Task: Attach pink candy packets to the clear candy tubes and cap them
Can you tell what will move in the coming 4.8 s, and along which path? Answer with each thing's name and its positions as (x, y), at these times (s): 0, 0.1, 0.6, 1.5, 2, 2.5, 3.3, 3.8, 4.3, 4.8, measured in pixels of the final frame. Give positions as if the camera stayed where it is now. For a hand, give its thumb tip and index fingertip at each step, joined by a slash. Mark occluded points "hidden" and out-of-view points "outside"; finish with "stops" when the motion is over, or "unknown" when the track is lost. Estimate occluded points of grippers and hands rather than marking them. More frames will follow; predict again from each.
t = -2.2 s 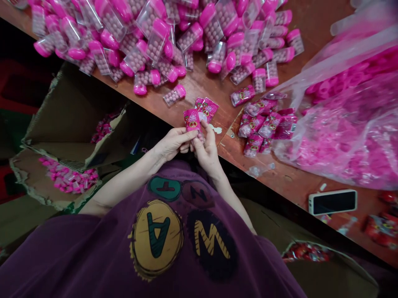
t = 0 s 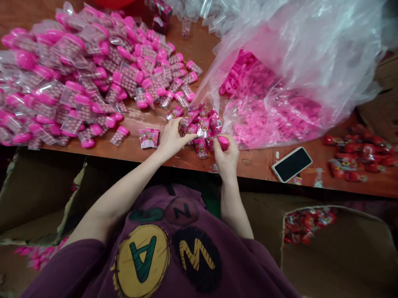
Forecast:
clear candy tube with pink cap: (223, 143) (211, 145) (210, 138) (37, 179) hidden hidden hidden hidden hidden hidden
bunch of pink-sleeved candy tubes: (199, 132) (198, 134) (202, 132) (26, 182) (57, 186) hidden hidden hidden hidden hidden
bunch of pink-sleeved candy tubes: (202, 116) (202, 116) (202, 116) (202, 116) (202, 116) (202, 116) (201, 114) (197, 115) (208, 121) (41, 174)
left hand: (194, 139)/(187, 121) (197, 150)/(192, 115) (194, 148)/(199, 124) (55, 185)/(29, 172) (40, 196)/(40, 188) (176, 148)/(179, 138) (186, 125)/(186, 113) (199, 117)/(194, 106) (200, 135)/(196, 112) (35, 188)/(10, 173)
right hand: (212, 140)/(214, 138) (206, 142)/(208, 134) (198, 133)/(208, 124) (21, 185)/(26, 172) (95, 201)/(96, 200) (206, 142)/(205, 143) (215, 109)/(216, 93) (189, 107)/(191, 99) unknown

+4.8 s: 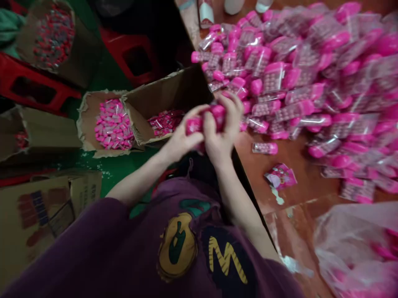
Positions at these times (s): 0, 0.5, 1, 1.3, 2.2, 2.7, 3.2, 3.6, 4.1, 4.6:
bunch of pink-sleeved candy tubes: (206, 121) (171, 122) hidden hidden hidden hidden hidden hidden hidden hidden
clear candy tube with pink cap: (265, 148) (265, 148) (265, 148) (265, 148) (265, 148) (265, 148) (271, 150) (299, 172) (299, 212) (295, 194)
left hand: (205, 133)/(208, 107) (162, 115)/(157, 112) (219, 174)/(227, 174) (266, 199)/(273, 201) (274, 195)/(284, 190) (275, 193)/(282, 188) (266, 151)/(266, 145) (296, 166)/(286, 171) (272, 186)/(282, 184) (276, 190)/(274, 185)
right hand: (211, 114)/(215, 97) (182, 106)/(181, 105) (280, 206)/(273, 199) (332, 232)/(336, 225) (349, 215)/(360, 202) (367, 175)/(382, 171) (306, 169)/(300, 158) (310, 170)/(297, 161) (297, 202)/(298, 200) (283, 183)/(293, 186)

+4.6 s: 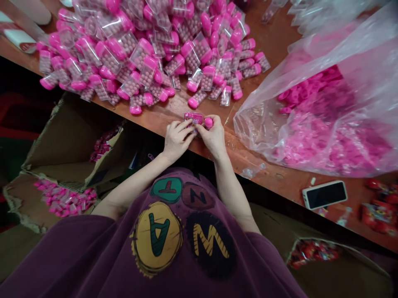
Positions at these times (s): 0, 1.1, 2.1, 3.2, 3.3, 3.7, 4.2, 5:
clear candy tube with pink cap: (208, 124) (209, 121) (213, 128) (209, 136) (208, 136) (199, 139) (196, 139) (196, 140)
pink printed packet sleeve: hidden hidden (194, 120) (184, 118) (184, 118) (186, 119) stops
left hand: (195, 132)/(194, 130) (191, 131)/(193, 123) (201, 124)/(194, 131) (188, 114)/(182, 127) (186, 112)/(180, 127) (187, 113)/(184, 131) (188, 117)/(186, 130) (198, 128)/(196, 136)
right hand: (196, 124)/(203, 120) (199, 120)/(205, 115) (198, 127)/(207, 116) (208, 127)/(207, 129) (207, 127)/(205, 131) (198, 130)/(201, 128) (196, 131)/(199, 126) (191, 137)/(195, 122)

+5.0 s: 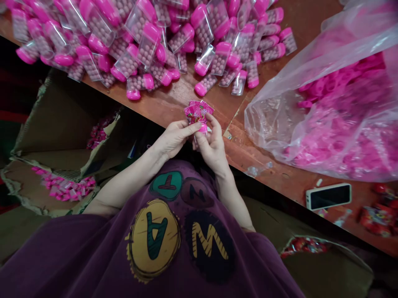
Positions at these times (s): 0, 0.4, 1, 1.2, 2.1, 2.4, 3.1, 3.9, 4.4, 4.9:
clear candy tube with pink cap: (201, 134) (201, 134) (202, 136) (203, 136) (202, 132) (197, 132) (194, 133) (227, 130) (240, 128) (240, 128)
pink printed packet sleeve: (193, 112) (194, 112) (191, 114) (193, 114) (194, 113) (192, 117) (189, 120) (227, 125) (240, 126) (240, 126)
left hand: (205, 121)/(202, 130) (205, 122)/(203, 131) (203, 125)/(201, 135) (206, 125)/(205, 131) (204, 119)/(201, 132) (203, 126)/(200, 133) (200, 122)/(194, 135) (201, 130)/(201, 138) (197, 116)/(199, 115) (199, 121)/(198, 113)
right hand: (197, 131)/(202, 113) (194, 135)/(204, 112) (196, 141)/(203, 120) (202, 138)/(202, 119) (198, 133)/(201, 116) (193, 137)/(198, 117) (192, 143)/(200, 121) (224, 139)/(233, 123) (200, 110)/(205, 111) (204, 109)/(205, 111)

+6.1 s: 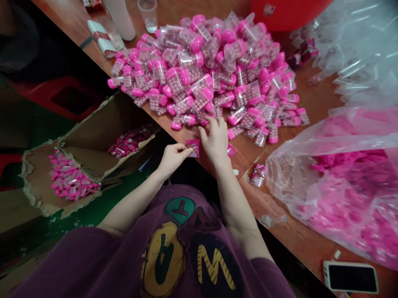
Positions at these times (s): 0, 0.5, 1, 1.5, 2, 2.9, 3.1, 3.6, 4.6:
clear candy tube with pink cap: (206, 121) (216, 130) (228, 152) (235, 167) (239, 172) (234, 179) (229, 179) stops
pink printed packet sleeve: (193, 148) (191, 133) (214, 149) (218, 151) (221, 157) (210, 157) (212, 157) (215, 158) (224, 158)
left hand: (195, 147)/(187, 156) (194, 136)/(191, 143) (218, 155)/(214, 157) (222, 154)/(214, 161) (226, 163)/(219, 168) (219, 154)/(209, 164) (221, 153)/(212, 165) (222, 156)/(214, 168) (233, 166)/(225, 172)
right hand: (202, 126)/(202, 120) (221, 133)/(218, 128) (226, 158)/(225, 142) (231, 164)/(230, 154) (224, 167)/(228, 162) (248, 173)/(235, 165) (233, 174)/(231, 166) (220, 173)/(230, 165) (221, 180)/(227, 175)

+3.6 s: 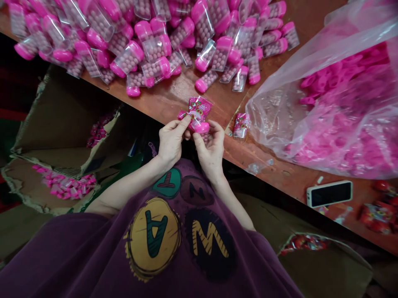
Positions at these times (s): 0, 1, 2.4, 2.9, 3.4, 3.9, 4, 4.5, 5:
clear candy tube with pink cap: (202, 133) (201, 135) (197, 131) (198, 134) (196, 137) (195, 134) (196, 134) (201, 135) (252, 128)
pink printed packet sleeve: (185, 117) (191, 112) (189, 116) (192, 120) (192, 120) (190, 120) (191, 120) (199, 130) (250, 122)
left hand: (192, 112)/(188, 129) (202, 118)/(198, 129) (201, 121)/(198, 129) (206, 127)/(201, 134) (205, 126)/(198, 136) (201, 121)/(197, 131) (202, 122)/(197, 133) (209, 137)/(206, 146) (202, 125)/(201, 133)
right hand: (195, 132)/(206, 121) (193, 139)/(203, 132) (193, 138)/(206, 129) (193, 141)/(208, 130) (197, 143)/(205, 136) (193, 144)/(204, 135) (195, 144)/(205, 136) (198, 144)/(206, 132) (241, 126)/(251, 118)

